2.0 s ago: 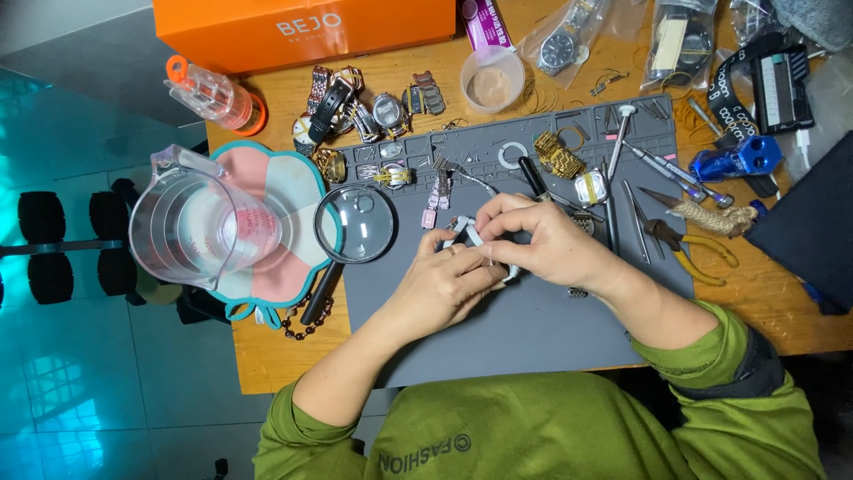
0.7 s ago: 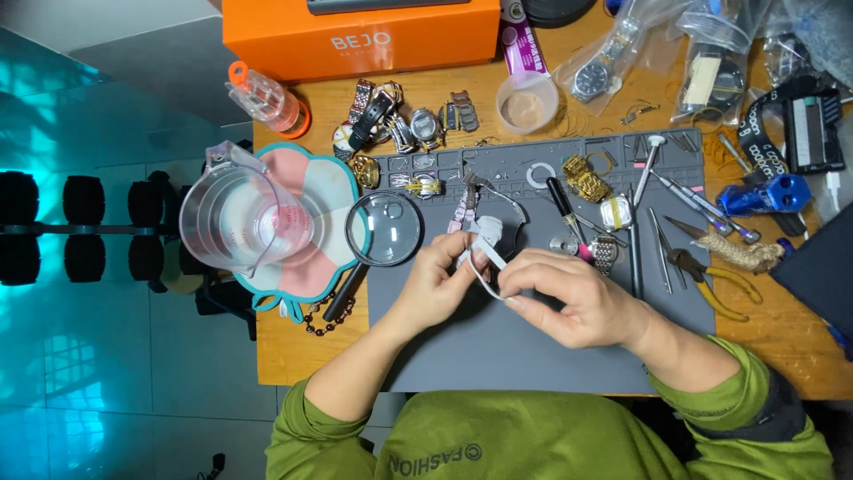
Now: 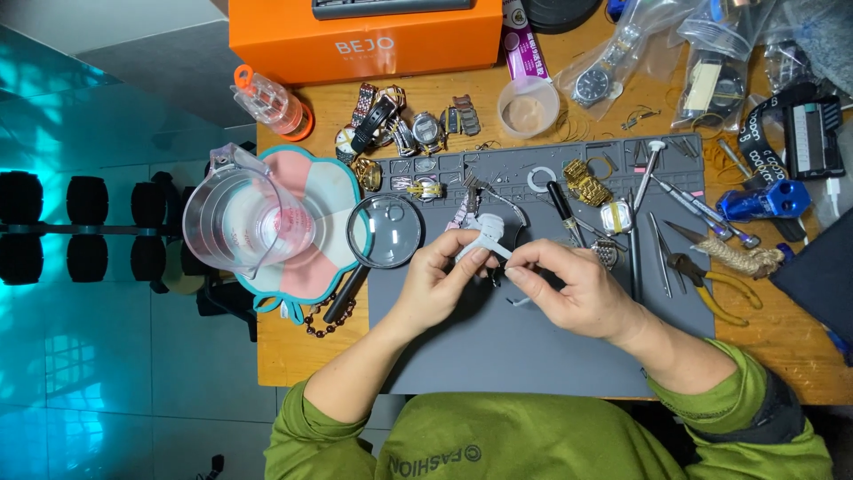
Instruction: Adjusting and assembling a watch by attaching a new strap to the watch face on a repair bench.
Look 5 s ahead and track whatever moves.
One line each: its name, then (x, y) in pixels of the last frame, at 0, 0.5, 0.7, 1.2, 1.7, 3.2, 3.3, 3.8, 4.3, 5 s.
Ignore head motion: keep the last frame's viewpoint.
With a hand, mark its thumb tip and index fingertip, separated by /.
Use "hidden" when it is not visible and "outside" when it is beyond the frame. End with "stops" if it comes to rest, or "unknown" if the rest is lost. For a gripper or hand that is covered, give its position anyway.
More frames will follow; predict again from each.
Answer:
watch wrapped in white strap: (486, 239) (489, 241) (481, 233) (498, 245) (502, 251) (473, 233) (477, 239) (506, 266) (489, 249) (500, 251)
left hand: (483, 251)/(494, 245) (479, 247)/(489, 247) (465, 234)/(477, 234) (488, 255)/(499, 249) (500, 271)/(501, 248) (460, 236)/(478, 237) (457, 236)/(473, 241) (496, 298)/(505, 290) (461, 233)/(471, 245) (482, 248)/(491, 263)
right hand: (516, 272)/(506, 270) (500, 272)/(494, 274) (501, 260)/(490, 265) (510, 254)/(504, 275) (535, 234)/(525, 233) (524, 288)/(495, 280) (515, 297)/(491, 285) (542, 262)/(521, 242) (524, 252)/(518, 248) (512, 251)/(509, 250)

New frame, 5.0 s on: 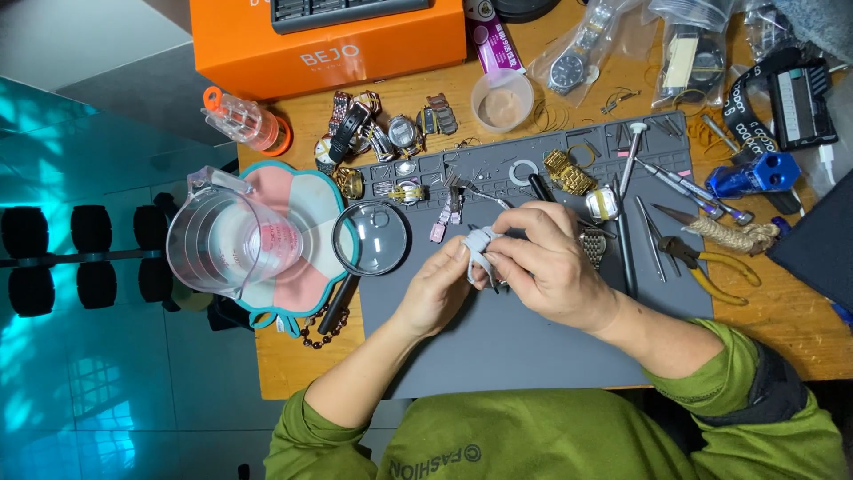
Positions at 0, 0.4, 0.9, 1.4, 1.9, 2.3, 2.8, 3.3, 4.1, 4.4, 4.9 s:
watch wrapped in white strap: (481, 249) (479, 245) (483, 263) (479, 246) (476, 254) (465, 242) (456, 246) (461, 262) (475, 250) (474, 266) (466, 249)
left hand: (464, 247)/(476, 262) (473, 254)/(486, 267) (467, 245)/(478, 261) (470, 254)/(487, 267) (475, 267)/(484, 270) (480, 262)/(476, 256) (472, 264)/(471, 255) (461, 267)/(469, 255) (473, 266)/(482, 249) (459, 247)/(479, 251) (459, 249)/(470, 242)
right hand: (491, 250)/(489, 248) (494, 248)/(493, 244) (496, 244)/(495, 244) (491, 254)/(484, 251) (489, 265)/(491, 270) (510, 266)/(502, 270) (517, 282)/(509, 278) (500, 280)/(485, 275) (485, 270)/(483, 261) (483, 266)/(473, 268) (486, 266)/(474, 273)

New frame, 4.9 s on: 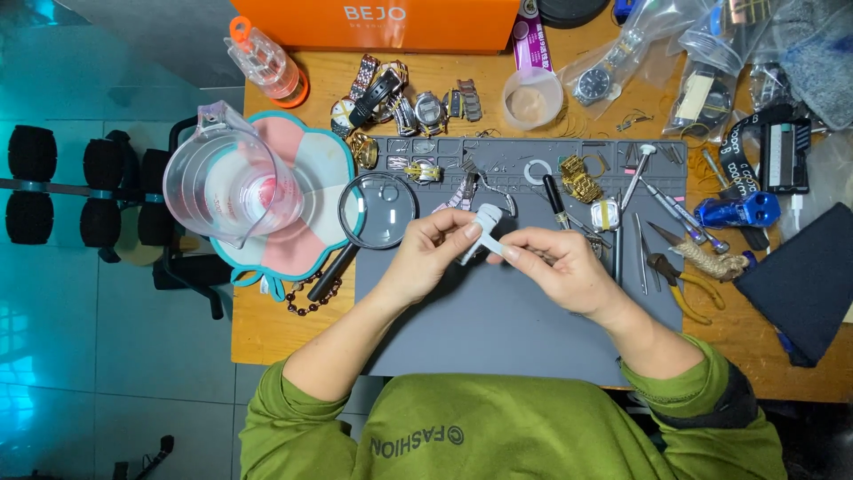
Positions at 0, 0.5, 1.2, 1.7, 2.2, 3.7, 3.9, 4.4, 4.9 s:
watch wrapped in white strap: (485, 228) (490, 232) (493, 233) (491, 225) (491, 228) hidden (506, 246) (495, 250) (492, 251)
left hand: (477, 228)/(486, 223) (482, 234)/(490, 228) (488, 242)/(497, 234) (485, 241)/(492, 225) (478, 239)/(491, 233) (511, 260)/(500, 270) (486, 272)/(487, 277) (476, 279)/(479, 294) (462, 285)/(458, 277)
right hand: (505, 246)/(491, 251) (501, 242)/(493, 242) (513, 230)/(512, 225) (493, 252)/(489, 248) (497, 245)/(489, 236) (500, 303)/(510, 310) (511, 311)/(518, 318) (483, 312)/(470, 301) (481, 267)/(471, 268)

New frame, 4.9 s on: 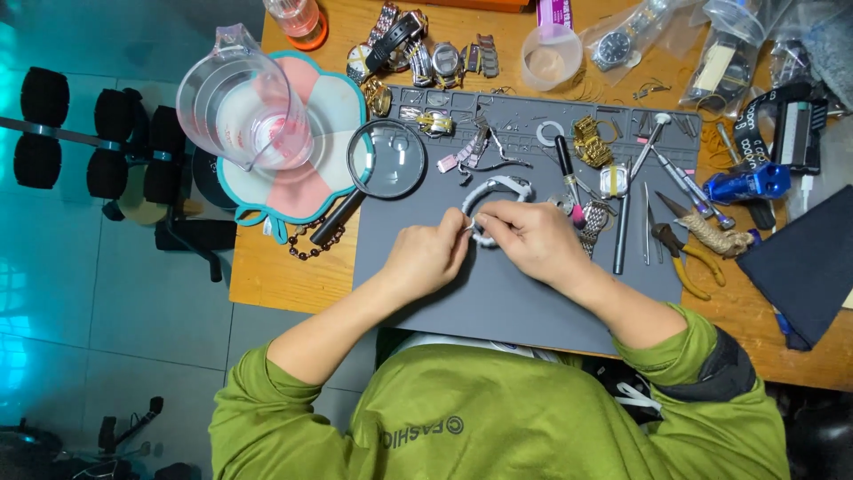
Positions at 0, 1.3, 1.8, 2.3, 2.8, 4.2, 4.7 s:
watch wrapped in white strap: (498, 204) (501, 185) (508, 174) (517, 179) (513, 168) (508, 186) (515, 189)
left hand: (465, 239)/(462, 232) (505, 198)/(505, 197) (501, 201)/(503, 203) (513, 202)/(513, 207) (502, 187)/(501, 190) (506, 197)/(503, 204) (511, 200)/(507, 204)
right hand: (486, 217)/(476, 217) (512, 200)/(514, 194) (515, 199)/(519, 200) (534, 201)/(533, 190) (539, 199)/(532, 184) (513, 190)/(512, 195) (528, 195)/(514, 190)

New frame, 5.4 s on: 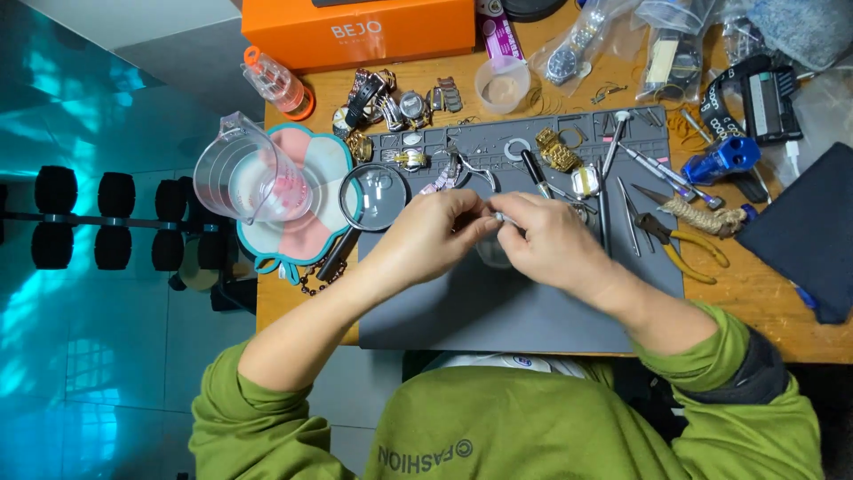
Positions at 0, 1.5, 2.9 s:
watch wrapped in white strap: (494, 240) (473, 224) (475, 241)
left hand: (491, 221)/(484, 228) (471, 193)/(459, 210) (467, 213)/(473, 208)
right hand: (507, 223)/(490, 213) (479, 222)/(485, 231) (489, 238)/(494, 234)

